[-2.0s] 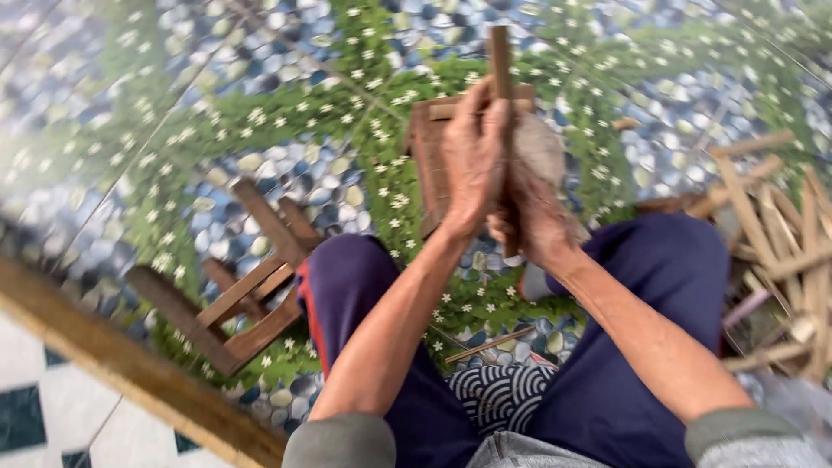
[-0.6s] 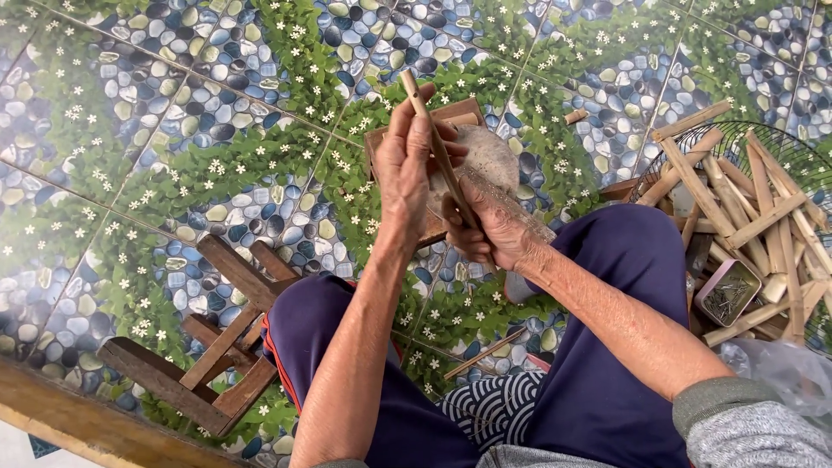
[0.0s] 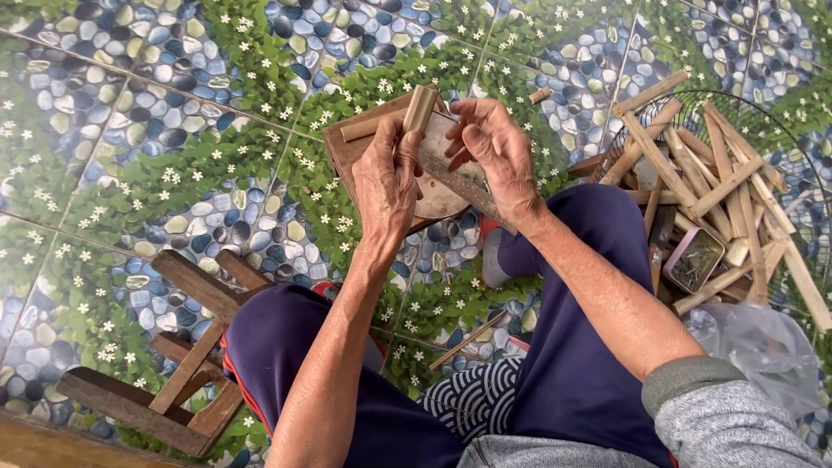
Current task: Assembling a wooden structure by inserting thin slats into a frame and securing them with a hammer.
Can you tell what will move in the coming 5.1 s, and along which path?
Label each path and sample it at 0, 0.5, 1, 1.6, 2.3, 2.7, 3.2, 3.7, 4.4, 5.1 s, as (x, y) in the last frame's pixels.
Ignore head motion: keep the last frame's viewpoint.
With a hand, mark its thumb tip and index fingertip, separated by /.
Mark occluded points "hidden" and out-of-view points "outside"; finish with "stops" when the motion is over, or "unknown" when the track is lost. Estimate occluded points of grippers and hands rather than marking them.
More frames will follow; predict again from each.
thin wooden slat: (415, 120) (431, 128) (428, 135) (430, 136) (428, 136) (429, 138) (427, 140) (425, 146) (418, 223) (438, 148)
left hand: (414, 130)/(418, 140) (425, 139)/(430, 156) (420, 143)/(428, 163) (423, 145)/(427, 171) (422, 143)/(434, 168) (422, 144)/(432, 172) (421, 144)/(428, 173) (421, 143)/(434, 172) (432, 147)/(455, 167) (433, 166)/(434, 173)
right hand: (468, 129)/(454, 108) (452, 131)/(450, 126) (448, 136)/(448, 133) (452, 135)/(450, 136) (450, 134)/(438, 120) (448, 137)/(440, 125) (446, 137)/(438, 126) (447, 137)/(435, 127) (453, 129)/(442, 127) (449, 131)/(432, 118)

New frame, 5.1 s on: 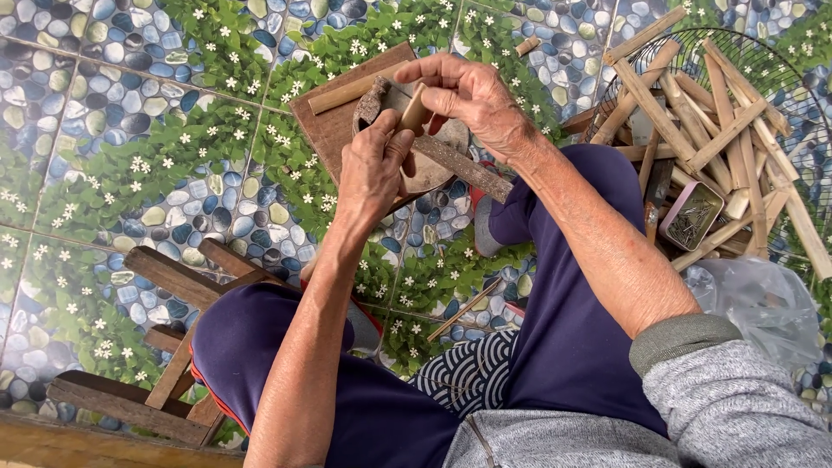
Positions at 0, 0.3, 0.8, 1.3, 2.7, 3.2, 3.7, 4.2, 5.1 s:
thin wooden slat: (411, 114) (308, 206) (301, 206) (306, 215) (333, 236) stops
claw hammer with wooden handle: (441, 153) (441, 153) (441, 153) (441, 153) (437, 171) (431, 176) (427, 179) (425, 164) (423, 172)
left hand: (408, 135)/(410, 143) (404, 139)/(388, 141) (404, 146)/(380, 155) (380, 157)/(388, 147) (374, 190)/(383, 163) stops
right hand: (420, 94)/(401, 80) (412, 125)/(399, 98) (402, 136)/(405, 116) (403, 139)/(399, 118) (431, 175)/(434, 165) (430, 188)/(428, 157) (426, 194)/(422, 166) (429, 175)/(421, 144) (426, 188)/(424, 166)

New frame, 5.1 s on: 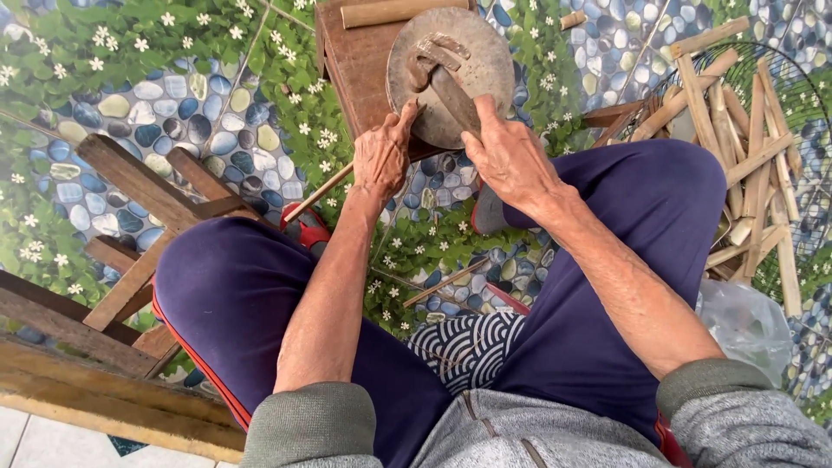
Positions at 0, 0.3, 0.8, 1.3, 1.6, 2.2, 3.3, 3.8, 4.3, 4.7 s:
claw hammer with wooden handle: (469, 120) (466, 124) (480, 104) (470, 112) (478, 107) (476, 117) (471, 111) (487, 118) (489, 112) (493, 132)
left hand: (396, 135)/(415, 101) (396, 134)/(415, 103) (396, 135)/(414, 101) (397, 134)/(417, 98) (396, 135)/(416, 103) (392, 122)/(398, 116) (392, 127)/(399, 120) (392, 128)/(399, 115) stops
right hand: (463, 140)/(467, 115) (466, 143)/(473, 129) (478, 117)/(481, 106) (467, 129)/(476, 122) (471, 123)/(479, 107) (468, 132)/(477, 122) (469, 126)/(475, 115) (468, 122)/(485, 122) (473, 113)/(479, 107) (471, 126)/(493, 82)

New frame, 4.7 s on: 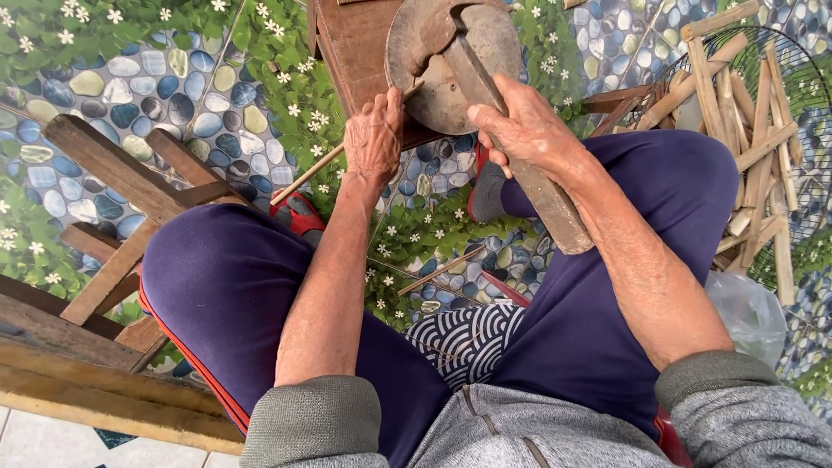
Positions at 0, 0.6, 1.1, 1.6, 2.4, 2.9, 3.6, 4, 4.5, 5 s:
thin wooden slat: (334, 153) (333, 152) (335, 152) (332, 143) (325, 153) (323, 168) stops
claw hammer with wooden handle: (497, 120) (491, 92) (477, 99) (488, 100) (564, 75) (479, 97) (488, 77) (482, 86) (485, 77) (492, 72)
left hand: (385, 119)/(393, 97) (381, 115)/(391, 96) (386, 115)/(396, 104) (385, 114)/(393, 101) (396, 92)/(390, 88) (383, 121)/(379, 112) (374, 118)/(381, 120) stops
right hand: (474, 114)/(497, 66) (474, 93)/(484, 85) (468, 110)/(475, 100) (470, 109)/(480, 103) (542, 39)/(537, 30) (468, 105)/(477, 93) (475, 84)/(483, 74) (468, 98)/(479, 83) (475, 86)/(487, 77) (473, 82)/(482, 57)

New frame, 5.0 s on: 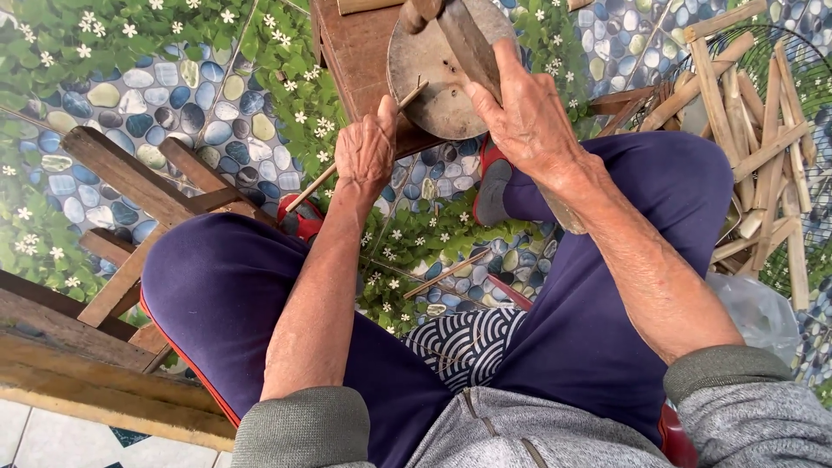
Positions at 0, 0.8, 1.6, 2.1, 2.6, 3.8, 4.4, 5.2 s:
claw hammer with wooden handle: (486, 78) (501, 118) (497, 85) (489, 88) (479, 112) (473, 105) (476, 100) (475, 108)
left hand: (375, 121)/(385, 124) (375, 124)/(386, 122) (378, 121)/(387, 120) (371, 129)/(377, 133) (371, 135)/(378, 135) (376, 133)/(380, 130) stops
right hand: (467, 88)/(476, 64) (476, 107)/(480, 105) (476, 93)/(495, 40) (469, 100)/(479, 69) (464, 119)/(475, 116) (467, 118)/(478, 107) stops

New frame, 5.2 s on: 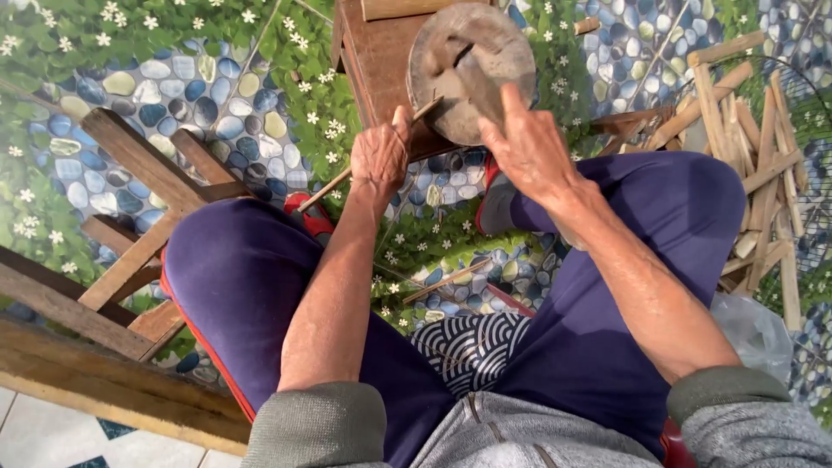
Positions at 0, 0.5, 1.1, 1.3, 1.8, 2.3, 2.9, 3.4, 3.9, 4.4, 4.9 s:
thin wooden slat: (346, 173) (345, 171) (345, 168) (345, 171) (346, 170) (345, 170) (348, 169) (365, 114) (429, 66) (487, 61) (511, 58)
claw hammer with wooden handle: (493, 109) (501, 104) (497, 110) (507, 89) (511, 96) (497, 106) (514, 86) (518, 79) (487, 83) (543, 123) (543, 123)
left hand: (392, 136)/(399, 125) (393, 129)/(398, 127) (392, 126)/(400, 124) (394, 126)/(399, 127) (394, 128)/(399, 127) (400, 128)/(398, 122) (396, 133)/(403, 122) (420, 88)/(397, 74) (489, 65)/outside (545, 60)/(525, 48) (570, 35)/(561, 33)
right hand: (485, 117)/(496, 103) (491, 113)/(504, 102) (491, 124)/(500, 113) (497, 96)/(508, 79) (501, 96)/(512, 81) (489, 127)/(502, 107) (497, 91)/(523, 60) (503, 89)/(517, 79) (480, 100)/(495, 80) (637, 13)/(617, 12) (612, 33)/(606, 26)

